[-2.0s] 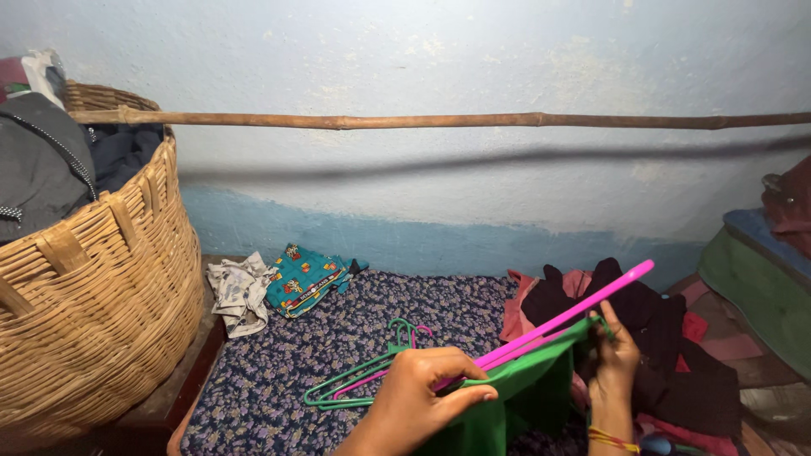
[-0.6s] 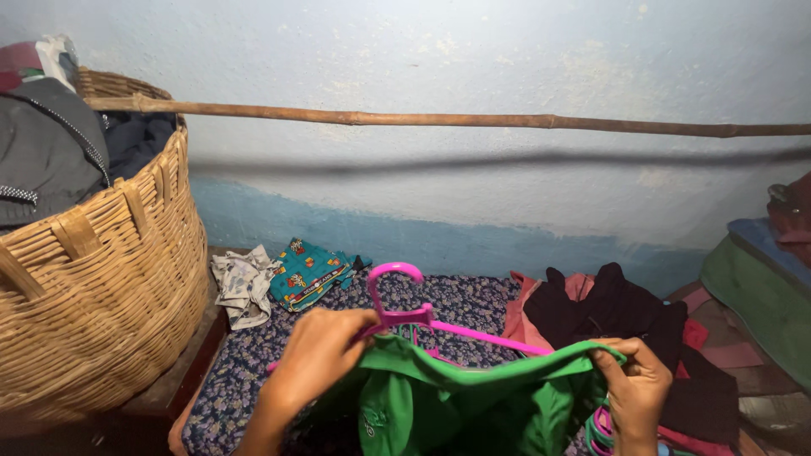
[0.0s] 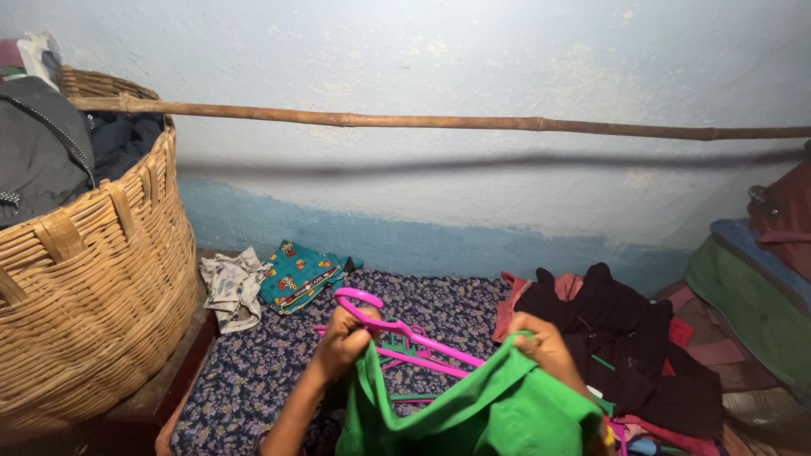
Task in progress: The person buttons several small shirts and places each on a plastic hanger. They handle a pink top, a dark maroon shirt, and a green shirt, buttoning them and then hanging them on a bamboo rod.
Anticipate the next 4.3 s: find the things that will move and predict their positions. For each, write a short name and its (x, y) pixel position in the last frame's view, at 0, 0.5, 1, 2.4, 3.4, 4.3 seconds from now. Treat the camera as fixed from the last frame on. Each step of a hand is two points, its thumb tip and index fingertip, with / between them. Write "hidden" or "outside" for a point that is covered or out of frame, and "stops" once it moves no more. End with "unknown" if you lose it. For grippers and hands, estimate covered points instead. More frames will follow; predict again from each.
green shirt: (488, 412) (458, 406) (469, 397) (470, 408) (471, 409) (473, 401)
pink plastic hanger: (399, 334) (398, 333) (352, 322) (425, 339) (451, 335) (524, 339)
left hand: (366, 334)/(371, 339) (371, 334)/(381, 332) (336, 331)/(345, 339) (403, 347)/(412, 340) (417, 366)/(426, 353) (401, 351)/(402, 343)
right hand: (516, 340)/(513, 349) (481, 326)/(464, 335) (592, 366)/(578, 383) (487, 354)/(482, 355) (472, 341)/(469, 336) (547, 337)/(548, 356)

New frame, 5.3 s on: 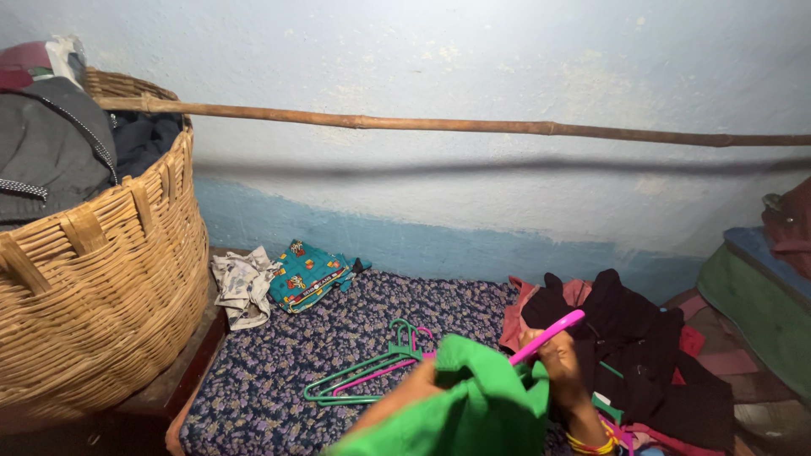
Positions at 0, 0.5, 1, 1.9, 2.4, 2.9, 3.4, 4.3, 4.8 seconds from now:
green shirt: (469, 408) (467, 390) (464, 388) (460, 378) (486, 352) (650, 249) (603, 356) (607, 336) (607, 336)
pink plastic hanger: (530, 350) (515, 329) (498, 316) (506, 305) (609, 272) (692, 273) (612, 407) stops
left hand: (461, 389)/(467, 362) (402, 326)/(403, 311) (422, 336)/(428, 323) (424, 333)/(432, 306) (503, 272)/(505, 266) (594, 270)/(618, 232) (549, 407)/(563, 367) (388, 398)/(374, 371) (337, 370)/(325, 351)
right hand: (539, 336)/(533, 362) (530, 321)/(532, 349) (540, 353)/(530, 347) (545, 352)/(537, 336) (601, 332)/(601, 320) (717, 314)/(741, 278) (628, 436)/(644, 408) (481, 364)/(494, 341) (371, 385)/(378, 365)

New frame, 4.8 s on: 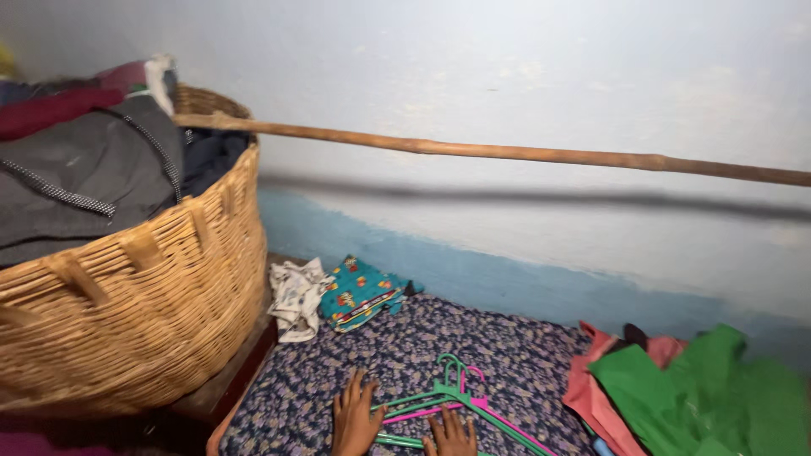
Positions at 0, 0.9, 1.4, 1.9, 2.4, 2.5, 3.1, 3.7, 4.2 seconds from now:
teal printed shirt: (361, 293) (366, 288) (415, 378) (475, 389) (473, 423) (486, 451) outside outside outside
left hand: (385, 408)/(374, 383) (365, 324)/(357, 315) (399, 361)/(393, 342) (445, 450)/(442, 424) (473, 408)/(493, 374) (487, 389)/(496, 364) (491, 392)/(488, 382) (484, 385)/(484, 377) (494, 417)/(492, 399)
right hand: (419, 430)/(429, 408) (427, 431)/(434, 414) (432, 406)/(434, 399) (500, 370)/(495, 361) (491, 387)/(496, 368) (502, 388)/(508, 362) (526, 407)/(521, 396) (510, 401)/(507, 390) (511, 402)/(512, 397)

